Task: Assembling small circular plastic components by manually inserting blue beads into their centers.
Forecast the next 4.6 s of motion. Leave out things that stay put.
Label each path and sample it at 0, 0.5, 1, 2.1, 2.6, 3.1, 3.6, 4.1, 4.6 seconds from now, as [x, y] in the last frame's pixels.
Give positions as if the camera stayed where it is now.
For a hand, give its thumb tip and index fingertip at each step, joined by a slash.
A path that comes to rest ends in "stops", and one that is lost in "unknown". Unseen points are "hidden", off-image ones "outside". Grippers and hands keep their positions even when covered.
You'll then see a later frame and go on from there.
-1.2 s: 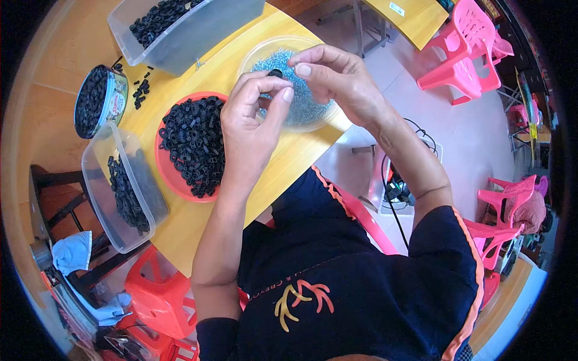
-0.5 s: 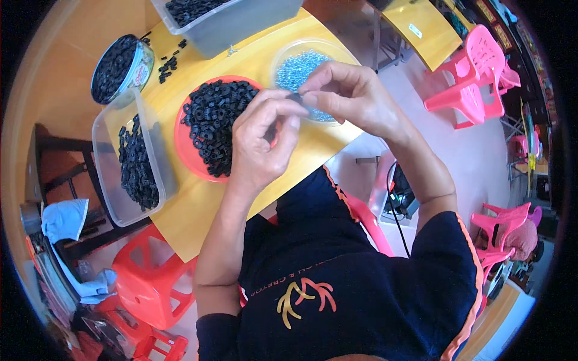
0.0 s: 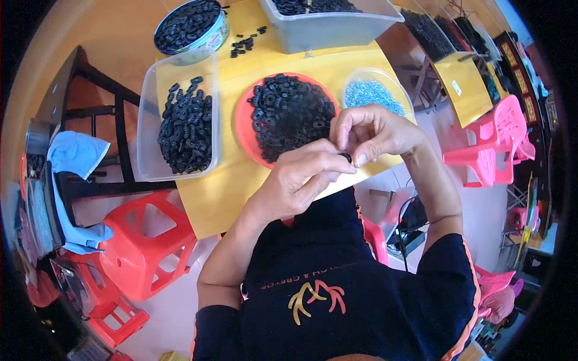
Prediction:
black round plastic component: [346, 158] [291, 172] [287, 173] [286, 155] [285, 160] [286, 164] [292, 168] [295, 161] [294, 157]
small black plastic insert: hidden hidden hidden [285, 148] [287, 155] [289, 160] [295, 165] hidden hidden
left hand: [334, 173]/[347, 166] [290, 182]/[292, 161] [287, 182]/[288, 161] [285, 163]/[284, 153] [286, 167]/[286, 160] [287, 173]/[285, 165] [291, 176]/[290, 170] [291, 166]/[291, 160] [289, 162]/[289, 157]
right hand: [354, 162]/[341, 145] [244, 48]/[246, 46] [251, 55]/[252, 53] [291, 149]/[291, 147] [295, 158]/[292, 153] [300, 166]/[300, 159] [308, 170]/[306, 162] [309, 164]/[315, 160] [302, 165]/[311, 159]

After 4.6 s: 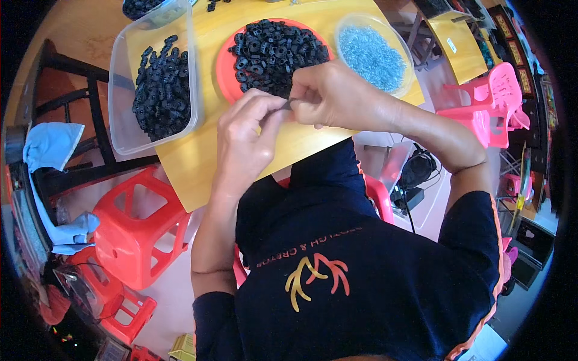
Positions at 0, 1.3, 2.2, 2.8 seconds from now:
left hand: [280, 110]/[280, 104] [284, 113]/[283, 94] [148, 100]/[128, 80] [260, 119]/[258, 107]
right hand: [296, 112]/[306, 105] [302, 89]/[292, 113] [275, 69]/[275, 64] [260, 70]/[262, 59]

